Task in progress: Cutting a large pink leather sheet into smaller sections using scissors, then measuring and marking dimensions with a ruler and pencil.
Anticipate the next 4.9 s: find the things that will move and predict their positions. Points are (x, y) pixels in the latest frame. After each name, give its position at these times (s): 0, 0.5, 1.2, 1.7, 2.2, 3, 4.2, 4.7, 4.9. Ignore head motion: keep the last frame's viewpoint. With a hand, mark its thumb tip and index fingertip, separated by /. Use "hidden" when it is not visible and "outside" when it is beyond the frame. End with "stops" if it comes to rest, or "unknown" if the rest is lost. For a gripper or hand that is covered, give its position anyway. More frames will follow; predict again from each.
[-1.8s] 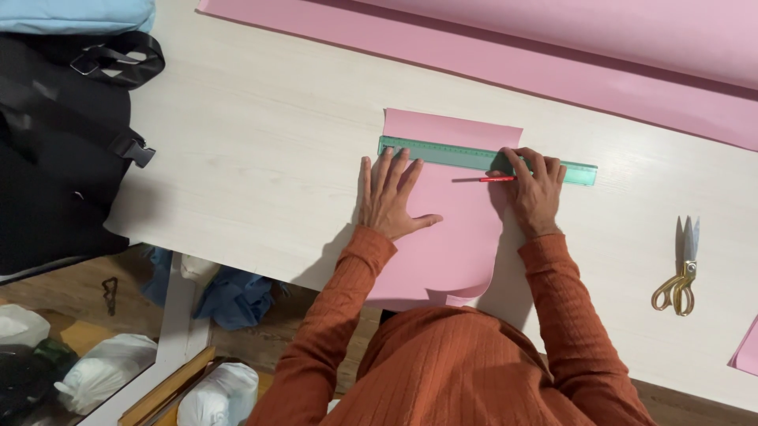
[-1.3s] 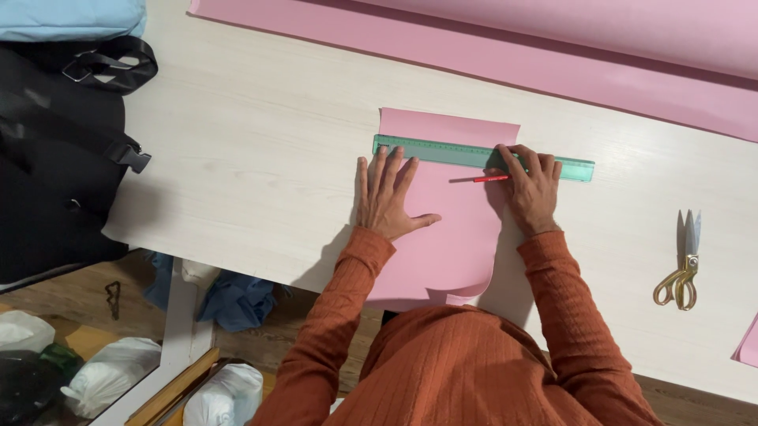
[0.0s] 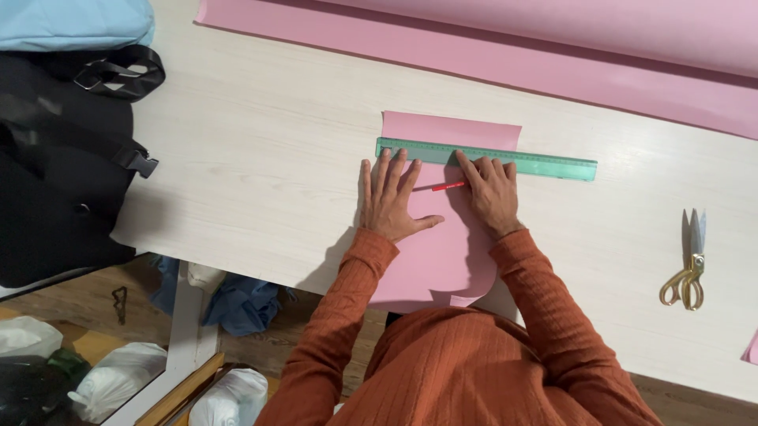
red pencil: (455, 185) (454, 185) (454, 184) (453, 185) (437, 197) (435, 194) (444, 195) (456, 190) (541, 163)
right hand: (469, 175)/(461, 148) (467, 176)/(461, 149) (467, 174)/(461, 150) (468, 175)/(459, 153) (451, 181)/(439, 146) (456, 179)/(439, 145) (460, 189)/(469, 150) (468, 184)/(471, 154) (533, 140)/(504, 145)

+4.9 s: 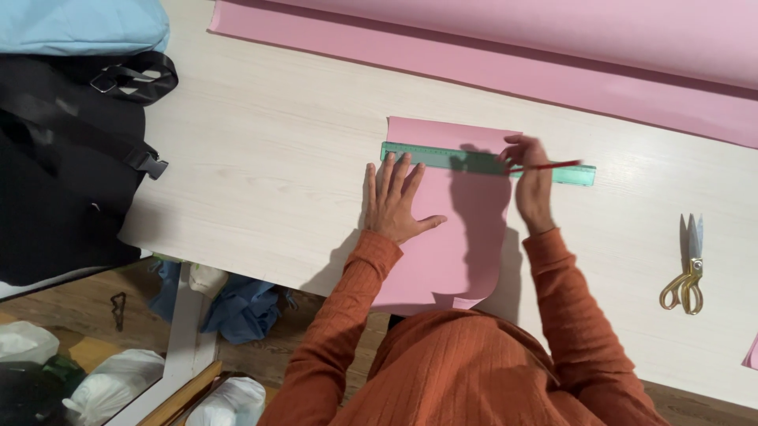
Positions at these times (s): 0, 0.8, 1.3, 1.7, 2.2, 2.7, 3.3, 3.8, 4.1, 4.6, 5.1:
red pencil: (545, 167) (518, 140) (517, 140) (517, 141) (532, 130) (561, 114) (572, 112) (570, 112) stops
right hand: (537, 144)/(508, 149) (486, 146)/(498, 144) (485, 148)/(496, 145) (485, 148)/(496, 145) (501, 133)/(510, 131) (537, 100)/(549, 110) (582, 85)/(553, 98) (576, 86)/(552, 100) (576, 87)/(552, 100) (571, 87)/(550, 101) (559, 91)/(546, 102)

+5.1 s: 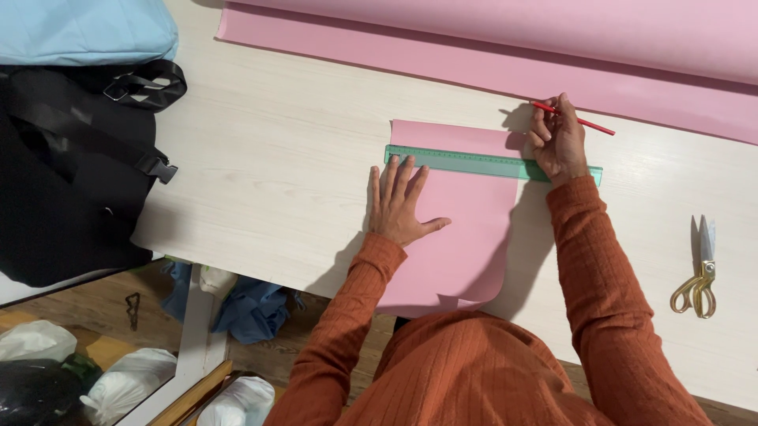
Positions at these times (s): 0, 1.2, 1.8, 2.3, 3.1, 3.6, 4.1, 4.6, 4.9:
red pencil: (572, 118) (480, 139) (480, 139) (480, 138) (507, 136) (523, 135) (525, 147) stops
right hand: (565, 93)/(552, 105) (460, 147)/(463, 144) (458, 148)/(463, 144) (457, 147)/(463, 144) (482, 143)/(488, 141) (495, 142)/(500, 140) (494, 151)/(505, 150) stops

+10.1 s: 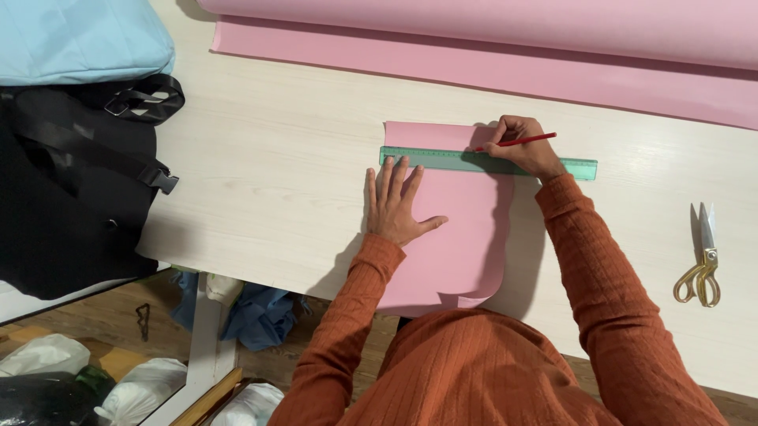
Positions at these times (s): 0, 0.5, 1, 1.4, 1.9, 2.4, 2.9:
red pencil: (515, 142) (515, 144) (515, 143) (514, 145) (542, 132) (523, 222) (585, 249)
green transparent ruler: (488, 163) (487, 164) (487, 163) (486, 164) (486, 162) (497, 169) (576, 194)
small pink leather piece: (447, 217) (447, 217) (447, 217) (447, 217) (447, 217) (447, 217) (440, 235)
left hand: (445, 223)/(419, 166) (444, 223)/(418, 166) (445, 223)/(418, 167) (444, 221)/(418, 165) (443, 222)/(417, 166) (439, 224)/(415, 169) (474, 231)/(462, 177)
right hand: (486, 147)/(497, 146) (486, 147)/(496, 147) (485, 147)/(496, 146) (485, 146)/(496, 146) (514, 127)/(519, 124) (538, 197)/(512, 171) (595, 222)/(588, 200)

